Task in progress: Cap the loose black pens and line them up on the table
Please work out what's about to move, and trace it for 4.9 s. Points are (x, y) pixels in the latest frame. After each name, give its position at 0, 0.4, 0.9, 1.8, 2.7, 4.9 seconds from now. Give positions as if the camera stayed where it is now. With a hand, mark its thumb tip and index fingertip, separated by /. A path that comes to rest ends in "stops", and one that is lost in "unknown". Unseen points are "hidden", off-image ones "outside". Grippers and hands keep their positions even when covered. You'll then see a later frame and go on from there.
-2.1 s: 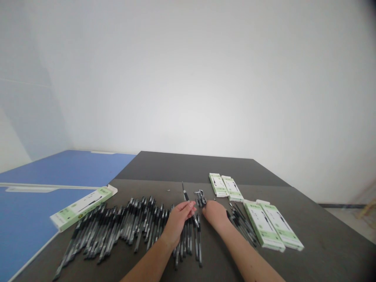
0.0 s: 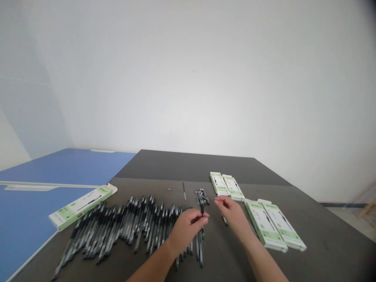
black gel pen: (202, 211) (191, 201) (192, 202) (192, 203) (191, 206) (222, 184)
left hand: (206, 219)/(210, 219) (195, 206)/(198, 204) (198, 206)/(202, 206) (194, 204)/(198, 200) (179, 195)/(176, 190) (203, 197)/(203, 200)
right hand: (216, 201)/(215, 202) (204, 204)/(204, 205) (204, 201)/(202, 205) (195, 217)/(190, 219) (201, 216)/(196, 218) (227, 193)/(223, 189)

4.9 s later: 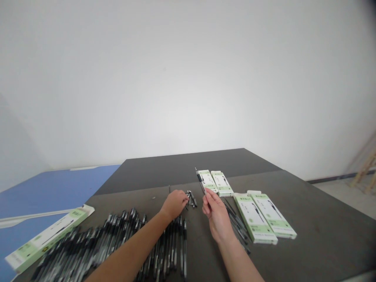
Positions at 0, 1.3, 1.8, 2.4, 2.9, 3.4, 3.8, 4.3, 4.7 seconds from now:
black gel pen: (202, 185) (171, 214) (169, 217) (169, 219) (170, 220) (188, 199) (188, 198) (178, 210) (177, 215)
clear and black pen cap: hidden hidden hidden hidden hidden hidden hidden (161, 203) (169, 210)
left hand: (189, 200)/(190, 204) (153, 214)/(153, 211) (160, 217)/(160, 215) (157, 216)/(159, 212) (159, 216)/(161, 214) (175, 212)/(178, 210) (176, 208)/(174, 207) (157, 204)/(157, 199) (167, 211)/(166, 209)
right hand: (207, 194)/(204, 190) (185, 214)/(181, 214) (183, 216)/(179, 217) (180, 218)/(175, 225) (177, 223)/(175, 218) (194, 202)/(190, 201) (194, 202)/(190, 200) (185, 212)/(182, 213) (184, 215)/(180, 216)

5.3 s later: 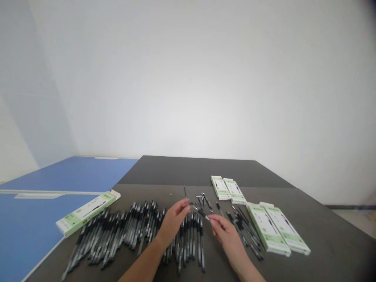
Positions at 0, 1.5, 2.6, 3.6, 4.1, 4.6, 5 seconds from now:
black gel pen: (203, 215) (214, 243) stops
black gel pen: (220, 209) (221, 200) (205, 209) (223, 195) (227, 192) (224, 193) (205, 209)
left hand: (190, 207)/(190, 200) (188, 192)/(186, 191) (190, 186)/(189, 190) (199, 198)/(201, 196) (205, 207)/(208, 207) (211, 206)/(212, 206) (186, 206)/(185, 203)
right hand: (213, 221)/(209, 219) (221, 202)/(219, 208) (207, 219)/(206, 225) (219, 203)/(215, 204) (223, 200)/(219, 200) (220, 202)/(217, 203) (206, 216)/(203, 219)

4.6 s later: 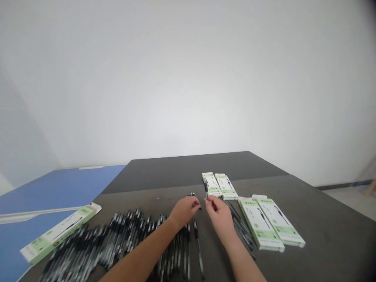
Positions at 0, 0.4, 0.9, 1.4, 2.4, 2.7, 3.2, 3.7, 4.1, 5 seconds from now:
black gel pen: (207, 193) (186, 215) (182, 220) (181, 220) (180, 222) (185, 229) (187, 213) (198, 200) (192, 212) (193, 214)
clear and black pen cap: hidden hidden hidden hidden hidden hidden hidden (183, 202) (173, 205) (184, 207)
left hand: (199, 207)/(200, 207) (166, 213)/(167, 209) (167, 215)/(168, 213) (169, 219)/(171, 217) (170, 218)/(172, 215) (171, 219)/(173, 217) (177, 206)/(182, 202) (181, 207)/(183, 205) (171, 208)/(173, 206) (169, 218)/(173, 206)
right hand: (207, 202)/(204, 204) (191, 221)/(188, 224) (190, 224)/(185, 227) (189, 220)/(184, 218) (182, 227)/(181, 224) (184, 225)/(179, 231) (192, 214)/(188, 222) (200, 204)/(196, 208) (195, 214)/(190, 216) (199, 222)/(195, 222)

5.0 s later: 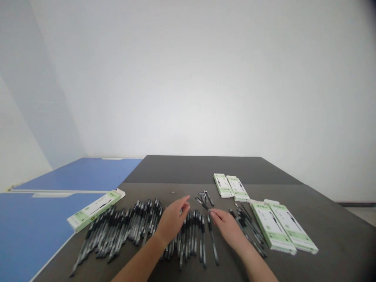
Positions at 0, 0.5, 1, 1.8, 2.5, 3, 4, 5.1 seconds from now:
black gel pen: (213, 239) (212, 235) (203, 233) (203, 233) hidden hidden hidden hidden
black gel pen: (234, 217) (234, 217) (234, 217) (230, 223) (193, 213) (197, 213) (203, 206) (233, 191)
thin pen refill: hidden hidden hidden hidden (186, 205) (173, 199) hidden hidden
left hand: (188, 208)/(191, 199) (185, 218)/(191, 213) (185, 218)/(191, 213) (185, 219)/(192, 215) (190, 209)/(191, 213) (167, 197)/(169, 199) (191, 205)/(193, 199) unknown
right hand: (213, 216)/(209, 216) (220, 242)/(214, 236) (223, 230)/(220, 229) (240, 231)/(239, 232) (203, 224)/(203, 231) (207, 225)/(204, 228) (207, 221)/(203, 219) (225, 203)/(221, 203)

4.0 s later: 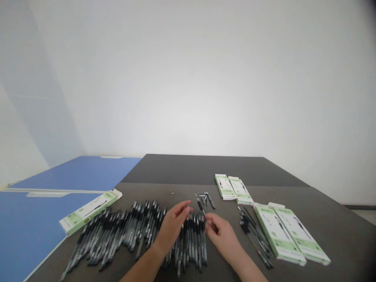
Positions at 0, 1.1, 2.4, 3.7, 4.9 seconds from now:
black gel pen: (203, 211) (237, 195) (199, 222) (202, 218) (229, 196)
right hand: (207, 225)/(203, 224) (227, 206)/(223, 206) (205, 228)/(201, 230) (202, 223)/(200, 219) (227, 204)/(221, 200)

